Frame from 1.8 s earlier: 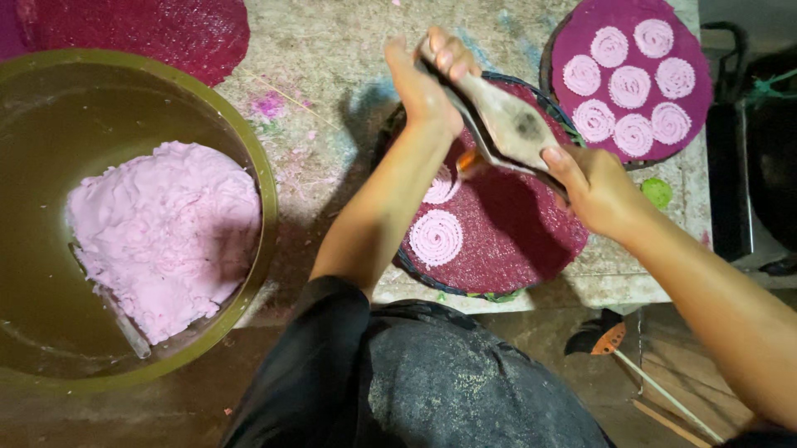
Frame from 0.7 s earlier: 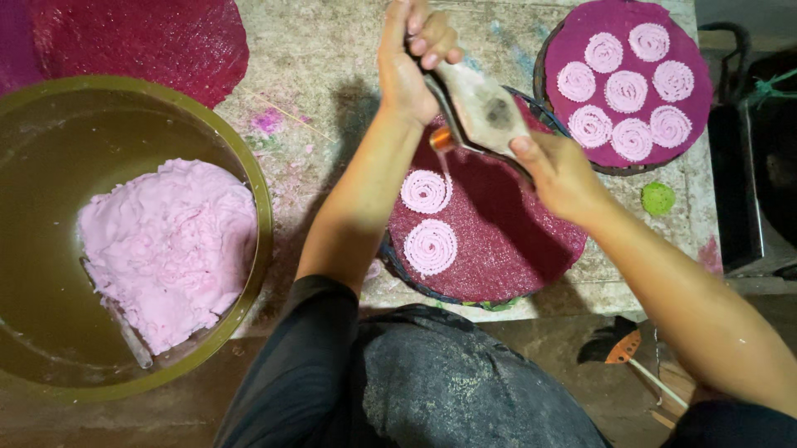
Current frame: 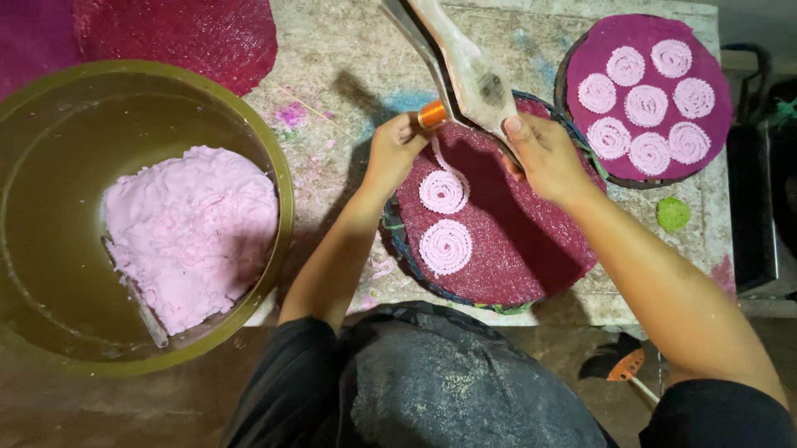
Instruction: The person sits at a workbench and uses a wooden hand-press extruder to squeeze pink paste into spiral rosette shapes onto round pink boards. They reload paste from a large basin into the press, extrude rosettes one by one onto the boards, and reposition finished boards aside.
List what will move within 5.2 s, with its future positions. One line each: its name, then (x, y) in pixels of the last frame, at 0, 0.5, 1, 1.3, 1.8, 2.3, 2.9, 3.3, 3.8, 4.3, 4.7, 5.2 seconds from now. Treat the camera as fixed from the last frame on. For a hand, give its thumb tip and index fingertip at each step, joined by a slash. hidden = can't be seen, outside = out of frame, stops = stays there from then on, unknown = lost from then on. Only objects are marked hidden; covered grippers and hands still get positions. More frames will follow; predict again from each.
wooden hand-press extruder: (471, 90) (536, 124) (573, 193) (578, 205) (576, 209) (576, 211) (584, 219) (586, 221) (587, 220) (564, 179) (457, 390) (282, 369)
left hand: (432, 131)/(439, 111) (417, 182)/(420, 169) (425, 210)/(425, 203) (425, 216)/(428, 212) (400, 209)/(414, 189) (410, 215)/(401, 199) (417, 211)/(412, 204) (402, 208)/(396, 195) (390, 212)/(392, 192) (268, 205)/(218, 166) (487, 385)/(480, 370) (221, 342)/(223, 327)
right hand: (512, 119)/(505, 153) (577, 172)/(538, 192) (602, 248)/(552, 234) (606, 259)/(558, 241) (601, 259)/(555, 248) (601, 264)/(554, 250) (608, 272)/(561, 256) (607, 272)/(558, 265) (610, 272)/(560, 261) (576, 246)/(545, 234) (520, 416)/(504, 343) (399, 414)/(411, 365)

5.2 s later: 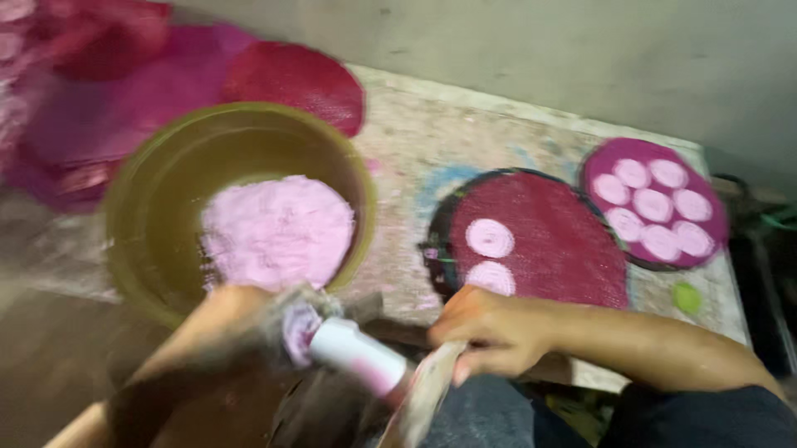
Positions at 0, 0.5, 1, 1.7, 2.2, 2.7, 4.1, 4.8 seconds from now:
wooden hand-press extruder: (349, 348) (259, 234) (203, 216) (153, 227) (144, 230) (149, 218) (211, 183) (254, 223)
flat metal paste knife: (231, 290) (231, 290) (231, 290) hidden hidden (319, 253) (298, 204) (349, 203)
left hand: (288, 326)/(290, 316) (279, 270)/(289, 256) (233, 242)/(216, 219) (180, 226)/(123, 207) (176, 223)/(114, 205) (177, 224)/(123, 201) (233, 201)/(201, 168) (272, 238)/(259, 203)
right hand: (465, 382)/(469, 354) (321, 204)/(287, 165) (271, 204)/(264, 188) (272, 279)/(282, 275) (263, 226)/(273, 223) (327, 252)/(315, 248) (307, 219)/(303, 198) (285, 239)/(276, 226)

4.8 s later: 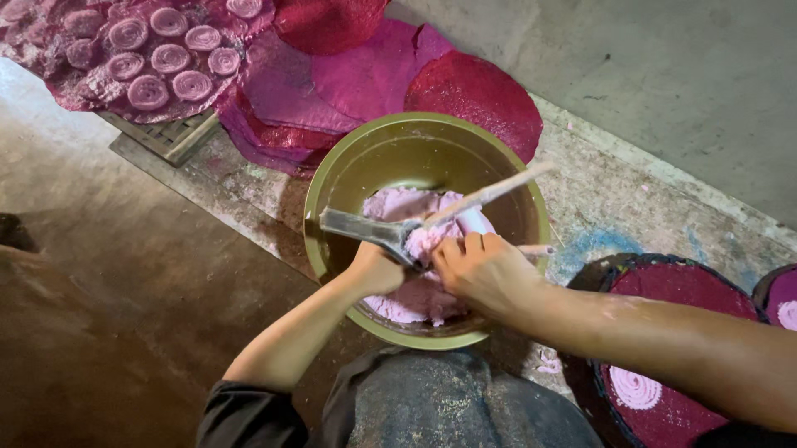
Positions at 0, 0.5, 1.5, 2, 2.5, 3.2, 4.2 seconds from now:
wooden hand-press extruder: (417, 230) (409, 222) (411, 223) (405, 210) (365, 171) (319, 133) (649, 400)
flat metal paste knife: (529, 250) (614, 185) (519, 246) (526, 257) (406, 221) (384, 251) (389, 289)
left hand: (428, 251)/(428, 213) (419, 248)/(416, 205) (422, 244)/(417, 203) (412, 236)/(405, 179) (378, 189)/(369, 161) (344, 177)/(341, 161) (628, 423)/(653, 389)
right hand: (456, 263)/(452, 247) (496, 223)/(492, 213) (439, 247)/(433, 228) (451, 251)/(449, 238) (429, 254)/(417, 218) (427, 259)/(411, 212) outside/(757, 373)

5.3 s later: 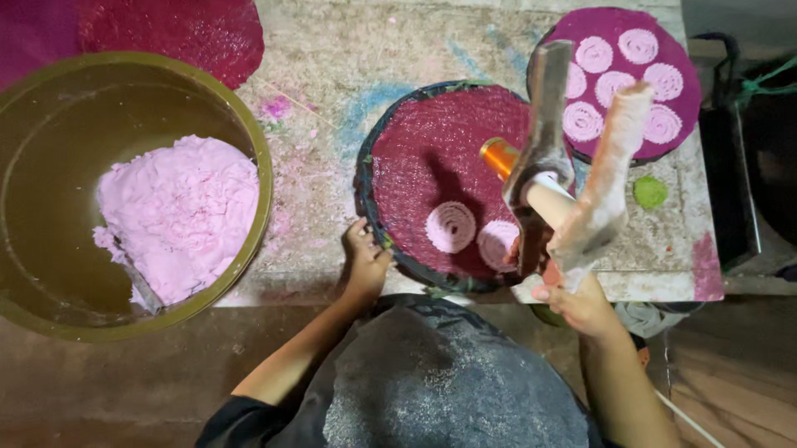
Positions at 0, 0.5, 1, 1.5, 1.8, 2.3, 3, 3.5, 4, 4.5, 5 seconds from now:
wooden hand-press extruder: (560, 205) (461, 226) (458, 166) (451, 157) (473, 162) (475, 166) (483, 156) (458, 169) (472, 132) (451, 120) (438, 119)
left hand: (390, 240)/(359, 209) (369, 143)/(436, 97) (365, 95)/(379, 84) (350, 70)/(370, 63) (368, 78)/(391, 72) (376, 82)/(400, 76) (386, 70)/(411, 66) (360, 81)/(383, 80) (369, 27)/(403, 28) (352, 5)/(384, 17) (394, 158)/(396, 136)
right hand: (539, 289)/(547, 273) (535, 251)/(478, 273) (517, 195)/(496, 230) (512, 184)/(505, 230) (538, 193)/(523, 238) (538, 197)/(526, 245) (538, 186)/(532, 233) (515, 196)/(510, 253) (526, 167)/(509, 209) (503, 156)/(493, 197) (489, 147)/(472, 178)

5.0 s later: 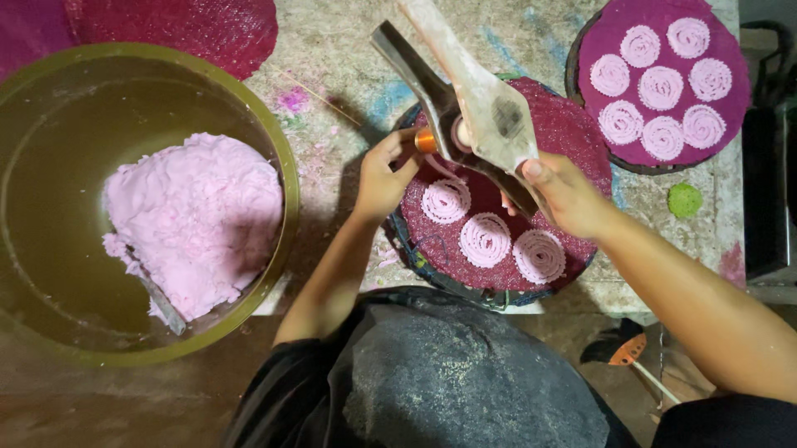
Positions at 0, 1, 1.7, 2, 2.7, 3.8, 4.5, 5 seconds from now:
wooden hand-press extruder: (476, 124) (603, 201) (629, 212) (630, 215) (607, 201) (472, 143) (484, 149) (481, 152)
round dark-rimmed board with crimson mat: (499, 190) (499, 190) (499, 190) (499, 190) (483, 192) (491, 195) stops
left hand: (420, 158)/(423, 134) (429, 222)/(425, 219) (409, 234)/(422, 223) (404, 229)/(417, 220) (397, 212)/(384, 187) (353, 35)/(387, 61) (353, 41)/(394, 70) (362, 44)/(400, 66)
right hand: (533, 162)/(507, 187) (635, 269)/(563, 228) (653, 280)/(583, 243) (652, 284)/(587, 234) (641, 262)/(582, 230) (518, 172)/(523, 207) (535, 178)/(541, 230) (533, 175)/(537, 228)

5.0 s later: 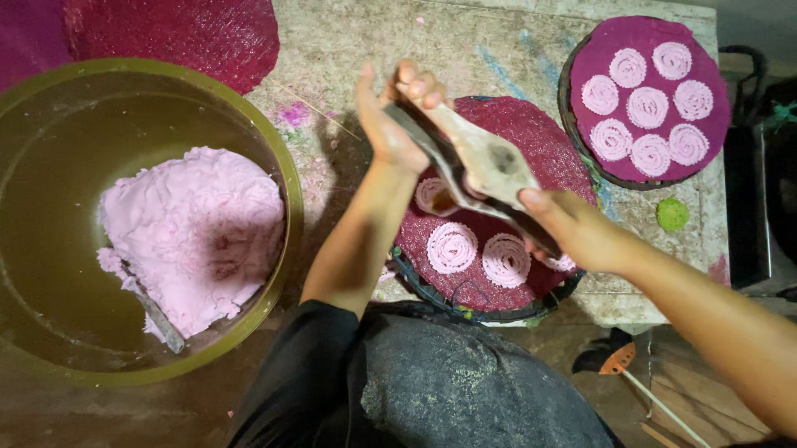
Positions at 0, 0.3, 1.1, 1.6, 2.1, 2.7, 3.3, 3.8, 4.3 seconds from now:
wooden hand-press extruder: (481, 168) (494, 141) (506, 144) (527, 152) (544, 152) (608, 191) (540, 198) (532, 175) (551, 166)
left hand: (365, 62)/(402, 85) (386, 35)/(423, 56) (416, 39)/(453, 50) (473, 173)/(488, 152) (435, 163)/(441, 154) (427, 168)/(441, 171) (463, 78)/(499, 110) (450, 73)/(475, 105) (463, 54)/(487, 90)
right hand: (532, 191)/(535, 242) (540, 166)/(543, 209) (548, 177)/(550, 212) (563, 185)/(555, 223) (578, 200)/(541, 219) (636, 251)/(573, 235) (584, 223)/(568, 269) (566, 204)/(565, 224) (591, 198)/(582, 217)

